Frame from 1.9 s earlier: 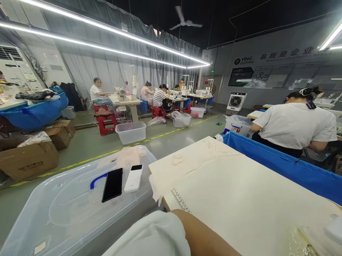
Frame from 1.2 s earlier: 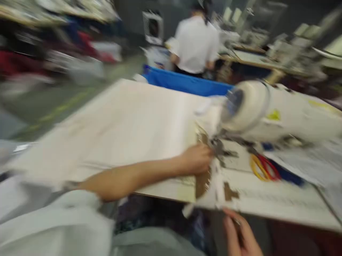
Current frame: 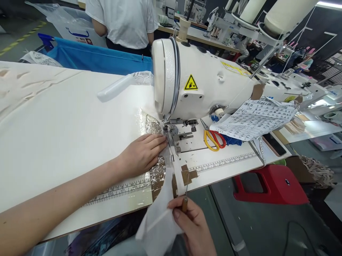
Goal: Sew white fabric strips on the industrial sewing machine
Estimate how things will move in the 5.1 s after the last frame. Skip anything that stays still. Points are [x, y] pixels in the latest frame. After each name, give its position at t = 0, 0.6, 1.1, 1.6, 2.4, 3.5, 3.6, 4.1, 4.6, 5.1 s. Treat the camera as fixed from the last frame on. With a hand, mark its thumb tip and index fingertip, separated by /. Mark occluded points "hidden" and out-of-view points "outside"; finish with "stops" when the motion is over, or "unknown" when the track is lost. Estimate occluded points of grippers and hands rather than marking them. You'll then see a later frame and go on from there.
sheer white fabric piece: [159, 217] [172, 197] [173, 189] [172, 183] [165, 172] [161, 157] [161, 155] [160, 151] stops
wooden-handled awl: [185, 203] [201, 199] [197, 192] [189, 179] [178, 163] [180, 152] [178, 150] [175, 150] stops
left hand: [159, 153]/[168, 145] [161, 153]/[168, 142] [161, 145]/[166, 136] [159, 143]/[166, 135] [158, 144]/[165, 138] [161, 130]/[161, 135] [162, 131]/[162, 135] [165, 130]/[162, 135] stops
right hand: [177, 208]/[171, 207] [191, 197]/[183, 195] [189, 190]/[180, 187] [185, 180]/[177, 173] [179, 165]/[170, 161] [183, 157]/[179, 149] [180, 155]/[176, 147] [178, 154]/[172, 146] stops

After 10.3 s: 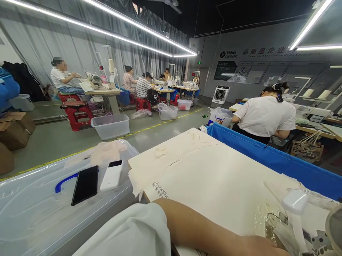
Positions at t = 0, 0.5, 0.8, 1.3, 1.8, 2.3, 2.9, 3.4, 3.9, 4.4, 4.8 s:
sheer white fabric piece: hidden hidden hidden outside outside outside outside outside outside outside [291, 251]

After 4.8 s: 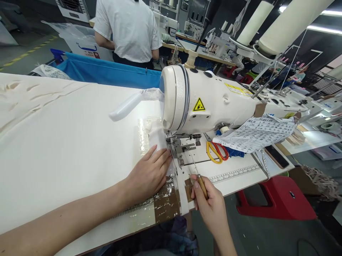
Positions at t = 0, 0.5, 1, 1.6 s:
sheer white fabric piece: [159, 144] [157, 138] [155, 132] [155, 128]
wooden-handled awl: [201, 183] [201, 184] [193, 189] hidden
left hand: [166, 171]/[173, 158] [169, 172]/[173, 158] [168, 165]/[171, 151] [162, 158]/[169, 149]
right hand: [195, 181]/[189, 178] [195, 183]/[192, 176] [188, 186]/[180, 177] [171, 173]/[166, 166]

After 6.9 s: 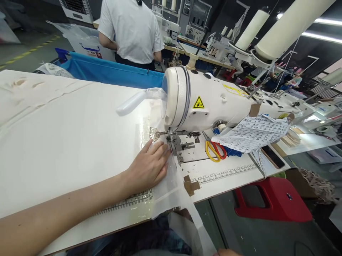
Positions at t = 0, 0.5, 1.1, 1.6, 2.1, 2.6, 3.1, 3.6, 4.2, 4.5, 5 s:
sheer white fabric piece: [172, 191] [177, 184] [179, 180] [178, 183] [170, 188] [169, 183] [171, 181] [177, 181] [164, 185] [173, 164] [169, 157]
wooden-handled awl: hidden hidden [205, 218] [195, 203] [186, 207] [184, 197] [189, 210] [199, 209] [171, 204] [186, 167] [177, 159]
left hand: [167, 163]/[171, 152] [168, 165]/[171, 154] [168, 164]/[171, 154] [166, 160]/[169, 152] [165, 159]/[169, 149] [164, 153]/[169, 143] [166, 163]/[171, 153] [166, 159]/[170, 148] [164, 144]/[165, 145] [169, 146]/[166, 147] [169, 145]/[168, 145]

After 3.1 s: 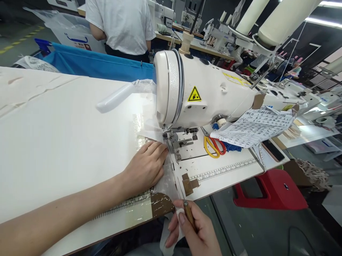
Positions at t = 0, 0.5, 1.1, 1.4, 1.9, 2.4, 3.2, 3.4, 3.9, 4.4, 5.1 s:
sheer white fabric piece: [168, 181] [175, 181] [160, 187] [170, 163] [165, 156] [165, 156] [169, 162] [178, 190] [180, 201] [183, 211] [171, 208]
wooden-handled awl: [188, 210] [198, 210] [166, 209] [184, 165] [174, 158] [173, 156] [180, 173] [189, 222] [195, 227] [198, 206] [190, 204]
left hand: [163, 162]/[169, 151] [162, 158]/[167, 146] [161, 141]/[162, 143] [165, 144]/[163, 145] [166, 143]/[164, 143] [167, 143]/[164, 142] [163, 147]/[166, 147] [160, 148]/[167, 148] [156, 157]/[167, 149] [156, 153]/[167, 145] [159, 150]/[168, 149]
right hand: [181, 208]/[172, 203] [191, 208]/[180, 199] [169, 220]/[160, 200] [184, 172]/[181, 159] [178, 164]/[173, 155] [176, 163]/[171, 153] [182, 177]/[177, 168] [186, 219]/[180, 217] [192, 227]/[182, 221] [190, 210]/[181, 210] [185, 202]/[176, 195]

